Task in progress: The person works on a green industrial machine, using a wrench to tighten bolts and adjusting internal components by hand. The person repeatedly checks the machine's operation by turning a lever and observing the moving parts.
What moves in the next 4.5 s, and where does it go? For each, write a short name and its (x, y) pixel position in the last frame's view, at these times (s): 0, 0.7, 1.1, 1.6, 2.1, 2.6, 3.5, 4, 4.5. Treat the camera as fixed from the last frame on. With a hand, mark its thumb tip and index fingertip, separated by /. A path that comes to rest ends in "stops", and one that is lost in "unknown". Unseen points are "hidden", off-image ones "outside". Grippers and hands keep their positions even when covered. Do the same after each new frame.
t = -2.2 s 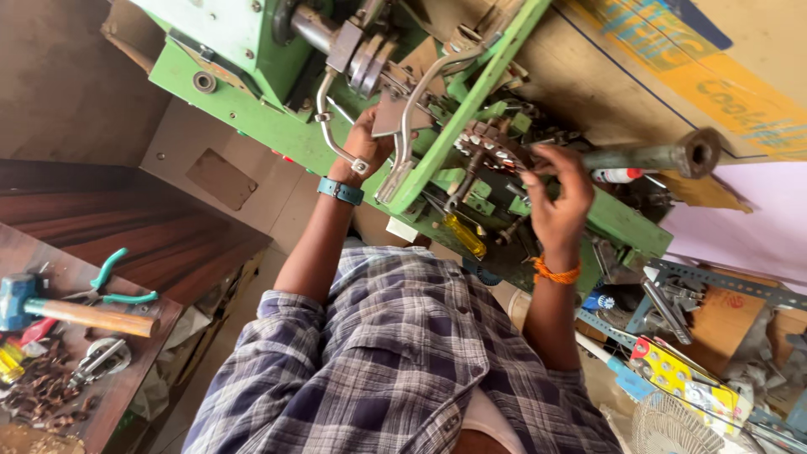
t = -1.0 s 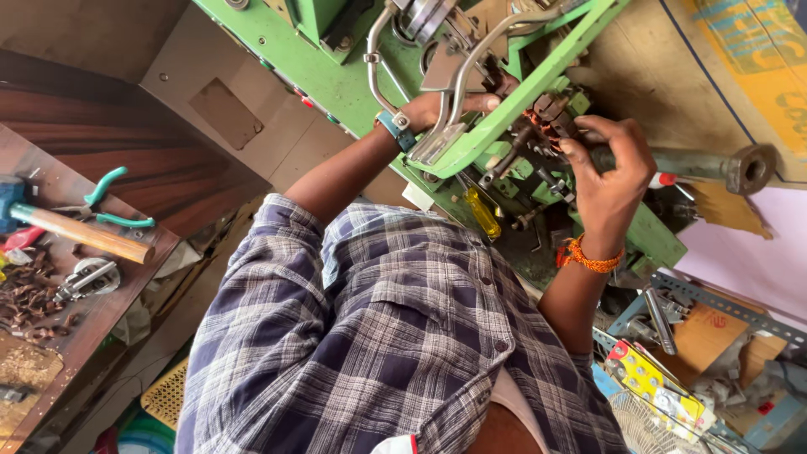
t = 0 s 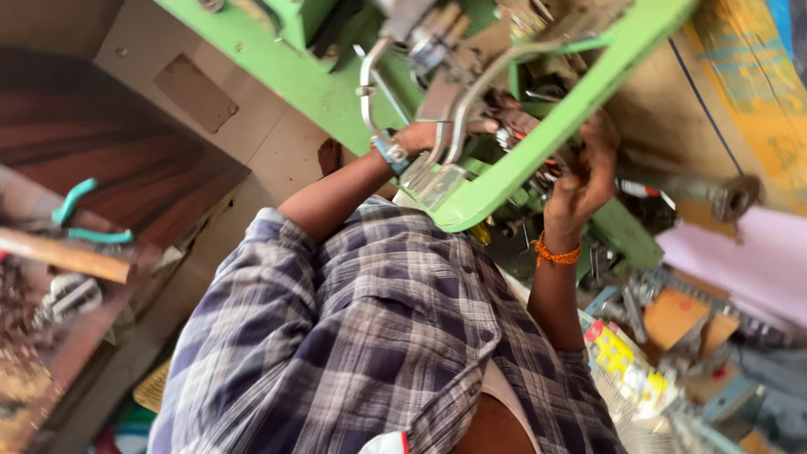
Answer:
copper-wound motor stator on shaft: (536, 136) (514, 141) (513, 131) (512, 127) (518, 126) (510, 115) (512, 104) (502, 100) (505, 107)
steel lever handle: (634, 315) (661, 319) (653, 313) (637, 305) (633, 319) stops
left hand: (471, 147)/(489, 124) (454, 121)/(459, 118) (446, 121)/(451, 113) (463, 104)/(458, 113) (446, 120)/(451, 79) (470, 112)/(471, 89) (477, 118)/(484, 83) (467, 115)/(474, 93) (463, 104)/(464, 84)
right hand: (569, 184)/(584, 133) (692, 338)/(665, 343) (682, 316)/(669, 323) (671, 311)/(650, 316) (693, 315)/(668, 309) (522, 114)/(523, 86) (512, 96)/(518, 74) (497, 108)/(506, 81) (514, 115)/(518, 90)

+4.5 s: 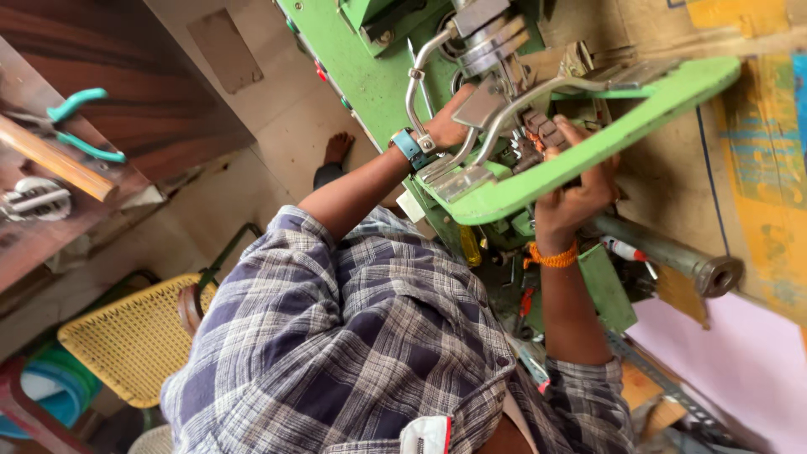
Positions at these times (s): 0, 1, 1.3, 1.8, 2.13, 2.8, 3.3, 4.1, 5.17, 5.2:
copper-wound motor stator on shaft: (542, 136) (617, 200) (614, 207) (606, 195) (600, 187) (588, 169) stops
steel lever handle: (604, 364) (604, 364) (604, 364) (604, 364) (592, 345) (582, 339) (584, 340) (573, 330) stops
left hand: (495, 121)/(500, 101) (494, 154)/(491, 136) (490, 157)/(491, 141) (498, 147)/(505, 131) (436, 240)/(441, 237) (563, 175)/(572, 168) (564, 203)/(565, 150) (534, 222)/(534, 199) (567, 210)/(588, 211) (570, 211)/(592, 213)
right hand: (557, 149)/(565, 125) (693, 212)/(697, 195) (704, 234)/(698, 213) (634, 324)/(623, 317) (595, 371)/(577, 367) (582, 365)/(563, 365) (585, 369)/(565, 367) (580, 367)/(561, 364) stops

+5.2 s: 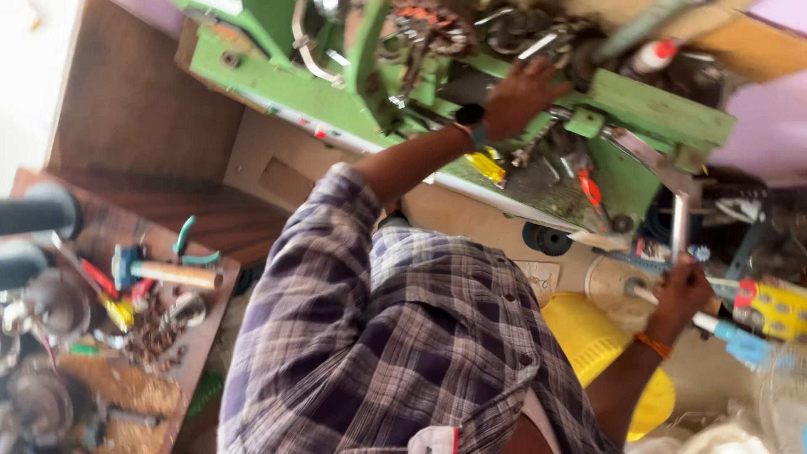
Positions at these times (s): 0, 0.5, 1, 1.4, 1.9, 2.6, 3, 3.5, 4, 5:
copper-wound motor stator on shaft: (429, 25) (429, 25) (429, 25) (429, 25) (429, 25) (493, 29) (509, 18) (493, 69) (465, 45) (465, 45)
steel lever handle: (680, 230) (703, 210) (738, 240) (715, 222) (721, 268) (721, 268) (721, 268) (721, 268) (696, 253) (714, 249)
curved steel winding arm on spindle: (301, 43) (301, 43) (301, 43) (301, 43) (301, 43) (301, 43) (301, 43) (301, 43) (330, 94) (330, 82)
left hand: (548, 97)/(568, 83) (546, 104)/(567, 89) (333, 130)/(358, 111) (305, 73)/(349, 34) (311, 52)/(349, 20) (487, 76)/(489, 31) (503, 69)/(511, 29) (459, 112)/(473, 94) (321, 87)/(337, 90) (566, 117)/(565, 111)
right hand: (691, 254)/(673, 261) (701, 241)/(680, 251) (707, 238)/(691, 256) (697, 221)/(683, 235) (592, 102)/(604, 93) outside outside (623, 67)/(596, 27) (699, 245)/(659, 256) (698, 258)/(680, 274)

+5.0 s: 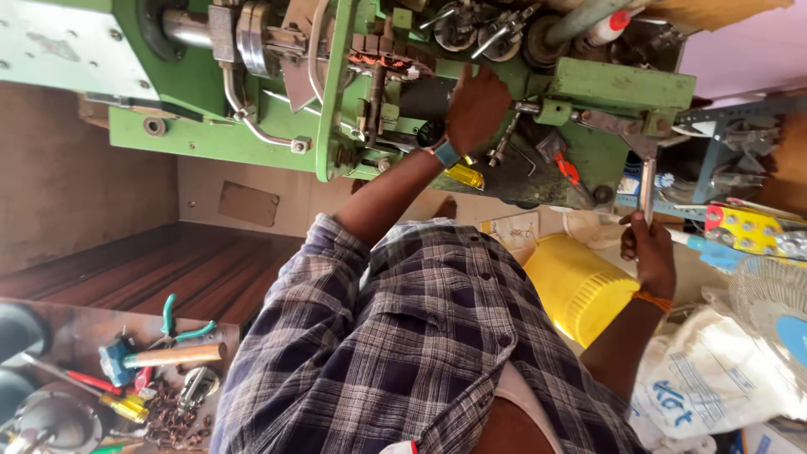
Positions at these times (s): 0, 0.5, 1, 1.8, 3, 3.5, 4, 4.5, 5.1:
copper-wound motor stator on shaft: (388, 58) (388, 58) (388, 58) (388, 58) (376, 44) (372, 52) (366, 62) (359, 35) (376, 33)
steel lever handle: (647, 192) (625, 192) (600, 119) hidden hidden hidden hidden hidden hidden
curved steel winding arm on spindle: (241, 113) (241, 113) (241, 113) (286, 99) (291, 98) (240, 90) (217, 106) (190, 125) (134, 156)
left hand: (491, 101)/(489, 96) (514, 121)/(513, 87) (200, 182)/(184, 170) (294, 188)/(285, 200) (266, 21)/outside (232, 109)/(224, 86) (209, 48)/(192, 40) (305, 206)/(296, 194) (271, 197)/(255, 155)
right hand: (636, 211)/(623, 227) (603, 219)/(603, 222) (560, 123)/(556, 119) (366, 33)/(364, 26) (333, 81)/(309, 44) (326, 80)/(306, 43) (322, 93)/(303, 64) (320, 79)/(302, 52) (327, 71)/(319, 48)

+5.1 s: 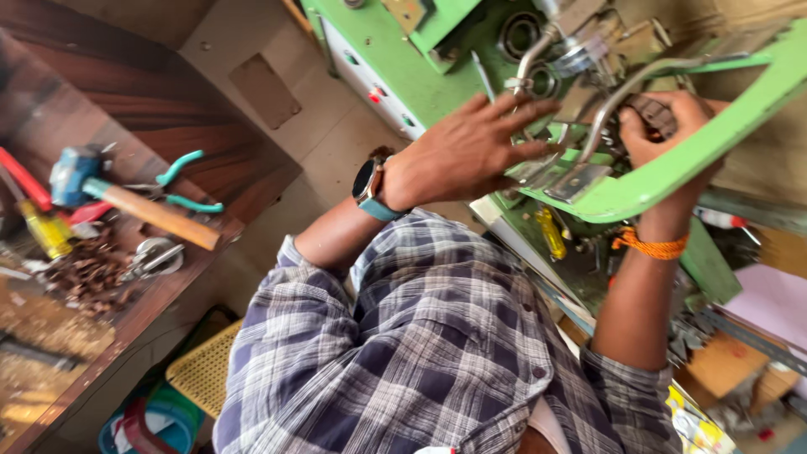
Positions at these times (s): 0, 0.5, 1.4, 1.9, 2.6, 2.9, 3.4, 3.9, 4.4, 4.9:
copper-wound motor stator on shaft: (651, 120) (645, 118) (637, 114) (639, 126) (643, 113) (634, 106) (629, 111) (627, 112) (636, 118) (641, 125)
curved steel winding arm on spindle: (518, 84) (508, 81) (508, 81) (496, 86) (513, 58) stops
left hand: (515, 185)/(548, 148) (343, 76)/(357, 82) (418, 110)/(442, 151) (515, 144)/(517, 131) (463, 144)/(470, 119) (320, 79)/(334, 79) (324, 72)/(319, 64) (338, 112)/(332, 100) (349, 194)/(368, 200) (386, 188)/(393, 197)
right hand: (631, 128)/(649, 110) (630, 127)/(644, 110) (622, 121)/(637, 102) (618, 115)/(637, 110) (626, 108)/(645, 96) (621, 113)/(635, 96) (615, 114)/(631, 99) (607, 108)/(632, 95) (619, 106)/(639, 97) (696, 109)/(662, 99)

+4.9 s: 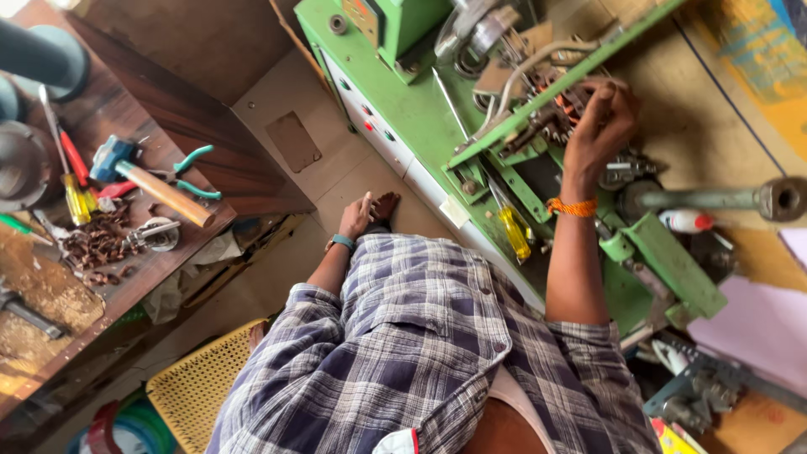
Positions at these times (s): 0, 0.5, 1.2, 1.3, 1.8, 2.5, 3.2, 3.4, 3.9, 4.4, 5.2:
right hand: (604, 87)/(584, 88) (622, 96)/(636, 65) (629, 105)/(599, 96) (628, 105)/(600, 97) (627, 101)/(599, 97) (626, 93)/(597, 90) (622, 93)/(598, 90) (623, 92)/(598, 89) (618, 86)/(596, 81) (616, 94)/(596, 87) (624, 98)/(605, 93)

